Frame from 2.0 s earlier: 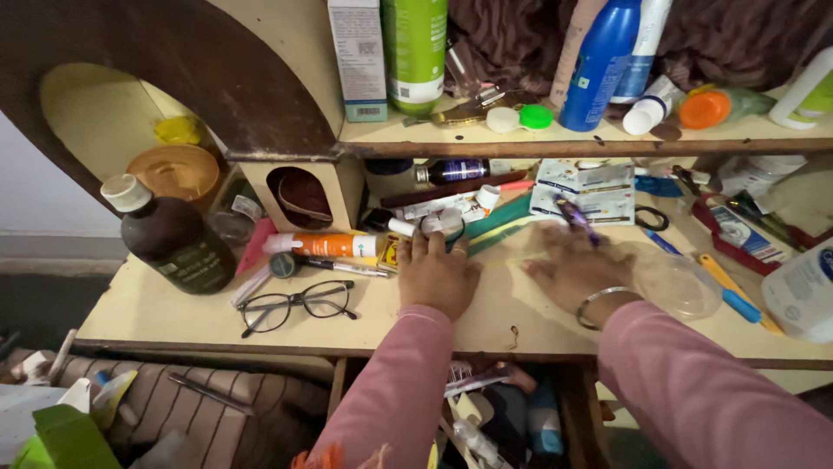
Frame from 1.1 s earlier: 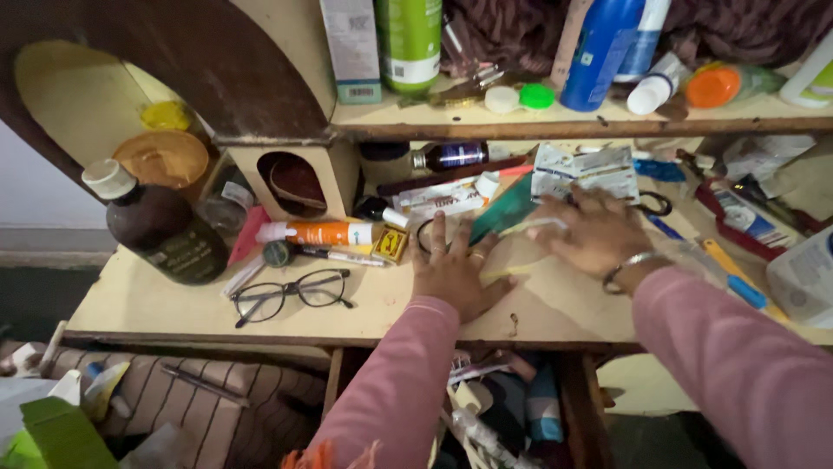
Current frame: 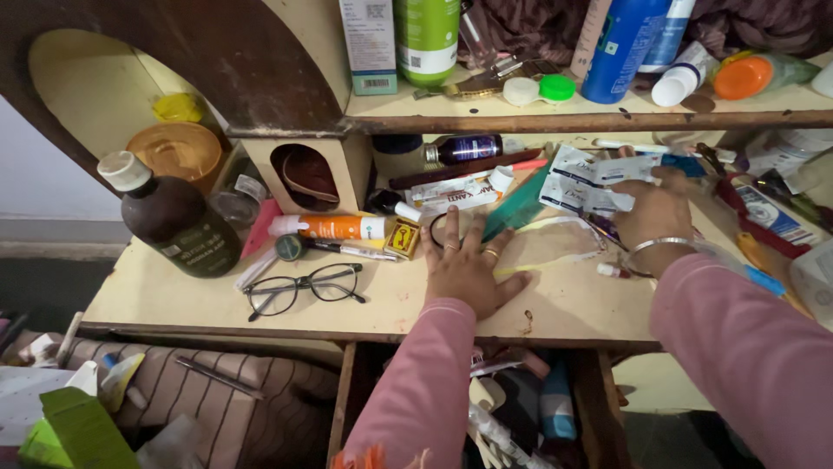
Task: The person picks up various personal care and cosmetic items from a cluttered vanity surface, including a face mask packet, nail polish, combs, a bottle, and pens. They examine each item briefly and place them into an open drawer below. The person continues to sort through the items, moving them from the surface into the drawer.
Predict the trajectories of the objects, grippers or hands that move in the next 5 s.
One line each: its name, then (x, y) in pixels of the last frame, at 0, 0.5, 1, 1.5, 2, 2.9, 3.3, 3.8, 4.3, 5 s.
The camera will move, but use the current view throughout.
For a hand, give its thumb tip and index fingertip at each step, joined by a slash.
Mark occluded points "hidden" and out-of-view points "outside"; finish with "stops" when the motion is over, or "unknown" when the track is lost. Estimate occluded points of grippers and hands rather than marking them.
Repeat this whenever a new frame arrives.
white Dove sachet strip: (599, 182) (633, 176) (587, 312) (556, 414) (519, 403) (511, 396) (482, 405) (502, 403) (568, 387) (572, 381)
left hand: (529, 277)/(508, 230) (530, 279)/(514, 220) (527, 301)/(522, 280) (469, 408)/(478, 373) (448, 408)/(452, 362) (461, 389)/(452, 356) (473, 389)/(467, 352) (492, 392)/(484, 374) (490, 387)/(480, 364) (481, 366)/(469, 341)
right hand: (613, 215)/(615, 186) (679, 178)/(707, 143) (611, 313)/(630, 250) (625, 407)/(597, 356) (582, 403)/(563, 359) (561, 381)/(556, 357) (540, 385)/(527, 362) (532, 391)/(517, 378) (556, 396)/(581, 373) (566, 385)/(577, 354)

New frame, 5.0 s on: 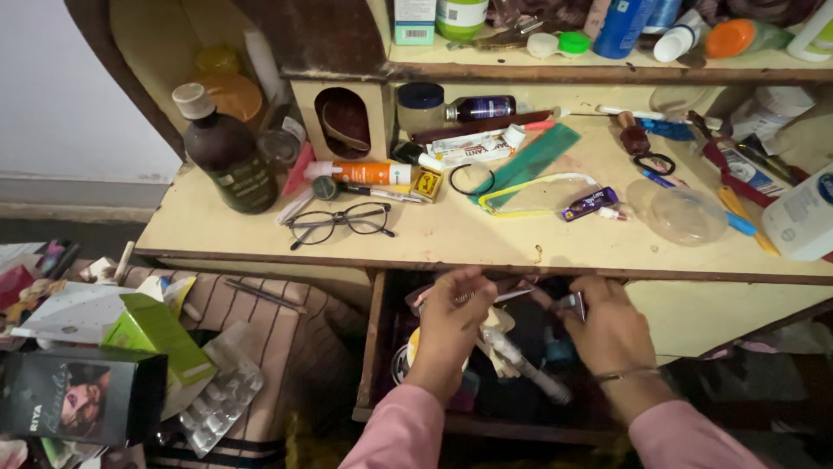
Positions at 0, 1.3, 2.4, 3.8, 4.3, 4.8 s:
purple chocolate wrapper: (588, 203) (591, 200) (582, 229) (519, 294) (505, 330) (449, 277)
tiny white-capped vial: (612, 214) hidden hidden hidden hidden (528, 316)
left hand: (492, 291)/(480, 274) (475, 242)/(461, 222) (487, 244)/(474, 222) (518, 318)/(509, 281) (489, 326)/(494, 281) (443, 284)/(440, 246)
right hand: (565, 312)/(576, 285) (552, 234)/(557, 200) (594, 227)/(595, 204) (537, 314)/(532, 286) (521, 323)/(515, 294) (541, 308)/(532, 285)

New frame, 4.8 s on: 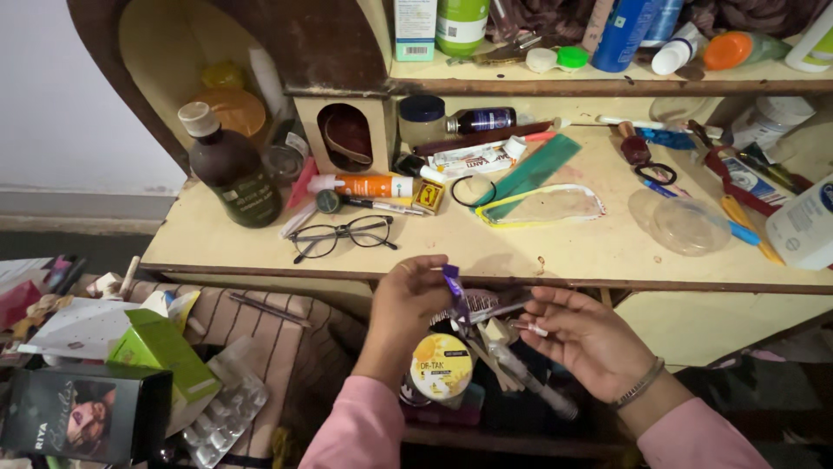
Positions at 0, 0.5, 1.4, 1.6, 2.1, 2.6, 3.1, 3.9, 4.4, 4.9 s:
purple chocolate wrapper: (454, 289) (430, 310) hidden hidden hidden hidden hidden hidden hidden hidden
tiny white-capped vial: (534, 328) (513, 320) (488, 297) (498, 305) (486, 288) (492, 291) (500, 310) hidden hidden hidden
left hand: (448, 297)/(444, 259) (421, 306)/(422, 266) (482, 305)/(482, 285) (492, 297)/(494, 281) (472, 268)/(477, 255) (479, 274)/(483, 253) (488, 280)/(482, 260) (491, 272)/(485, 258) (487, 268)/(478, 252) (493, 255)/(481, 236)
right hand: (546, 320)/(537, 297) (534, 317)/(523, 293) (516, 303)/(505, 282) (513, 302)/(498, 283) (512, 297)/(500, 294) (513, 296)/(501, 293) (512, 318)/(506, 316) (533, 337)/(535, 324) (544, 267)/(553, 251) (549, 236)/(574, 186)

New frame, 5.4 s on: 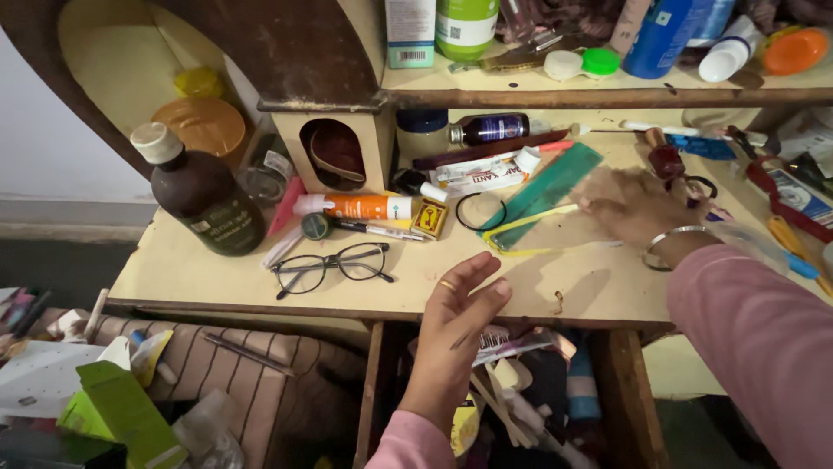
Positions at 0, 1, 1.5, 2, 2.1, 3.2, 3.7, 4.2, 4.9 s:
dark red nail polish bottle: (664, 155) (664, 155) (635, 163) (580, 208) (567, 221) (548, 252) (532, 319) (540, 369) (811, 253)
thick black hair tie: (698, 188) (673, 201) hidden hidden hidden hidden (605, 281) stops
clear pouch with yellow trim: (544, 231) (544, 231) (544, 231) (514, 255) (514, 260) (490, 263) (501, 270) (504, 265) (501, 252)
left hand: (501, 286)/(490, 258) (438, 255)/(472, 239) (420, 252)/(475, 238) (412, 255)/(479, 240) (410, 257)/(479, 241) (514, 278)/(527, 257) (534, 316)/(536, 303) (516, 300)/(510, 280) (518, 309)/(517, 268)
right hand: (584, 206)/(616, 170) (580, 214)/(581, 195) (587, 203)/(608, 179) (537, 257)/(549, 218) (538, 260)/(558, 212) (536, 300)/(576, 234) (526, 356)/(540, 286) (548, 417)/(540, 327) (754, 253)/(813, 227)

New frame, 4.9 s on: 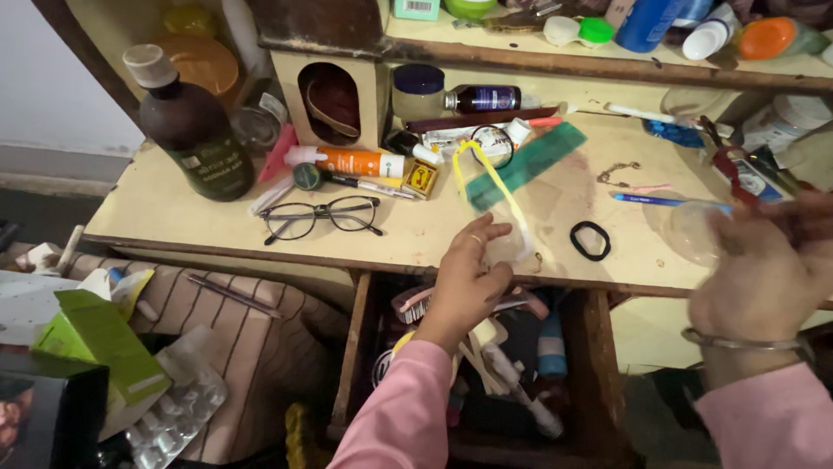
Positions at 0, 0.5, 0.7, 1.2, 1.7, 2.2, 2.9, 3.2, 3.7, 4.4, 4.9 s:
dark red nail polish bottle: (771, 219) (556, 273) (564, 265) (591, 282) (547, 343) hidden hidden hidden hidden hidden hidden
thick black hair tie: (590, 240) (590, 240) (587, 229) (572, 268) hidden hidden hidden hidden hidden hidden hidden
clear pouch with yellow trim: (495, 202) (485, 202) (483, 201) (484, 199) (486, 203) (485, 201) (485, 197) (485, 197) (489, 197) (486, 187) (490, 199)
light blue pen: (672, 203) (672, 203) (672, 203) (672, 203) (672, 203) (672, 203) (672, 203) (682, 195) (607, 186) (595, 167) (595, 167)
white toothpaste tube: (476, 139) (476, 139) (476, 139) (476, 139) (476, 139) (476, 139) (476, 139) (476, 139) (476, 139) (476, 139) (458, 138)
left hand: (503, 266)/(505, 228) (499, 266)/(501, 222) (498, 267)/(499, 223) (502, 264)/(500, 221) (501, 269)/(507, 223) (499, 271)/(504, 225) (494, 270)/(506, 224) (494, 269)/(504, 225) (495, 268)/(502, 225) (504, 258)/(503, 215) (500, 259)/(488, 207)
right hand: (722, 216)/(776, 193) (542, 297)/(540, 245) (548, 296)/(571, 231) (570, 286)/(585, 269) (552, 360)/(555, 344) (542, 344)/(551, 308) (591, 220)/(614, 172) (590, 220)/(617, 186) (563, 229)/(571, 212) (519, 222)/(531, 169) (454, 181)/(461, 127)

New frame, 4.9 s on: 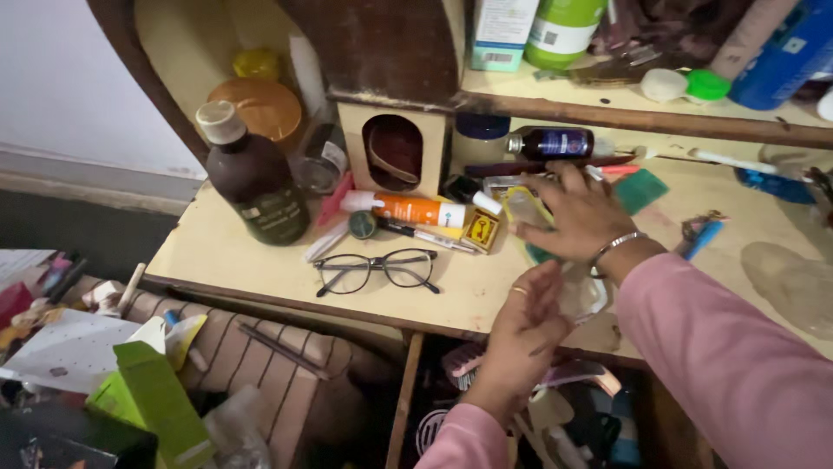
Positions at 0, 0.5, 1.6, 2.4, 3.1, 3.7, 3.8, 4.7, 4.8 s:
green comb: (612, 205) (614, 218) (622, 245) (613, 252) (624, 255) (634, 257) stops
long brown comb: (534, 168) (564, 171) (629, 200) (648, 231) (652, 256) (591, 335) (590, 347) (587, 458) (588, 460)
white toothpaste tube: (521, 185) (564, 188) hidden (677, 229) (669, 224) stops
coral pink toothbrush: (618, 169) (628, 177) (704, 223) (727, 216) (690, 213) stops
right hand: (514, 232)/(524, 173) (533, 208)/(536, 179) (569, 216)/(580, 187) (644, 245)/(622, 222) (724, 276)/(720, 269) (678, 360)/(672, 350) (680, 372)/(673, 357) outside/(696, 451) outside/(704, 448)

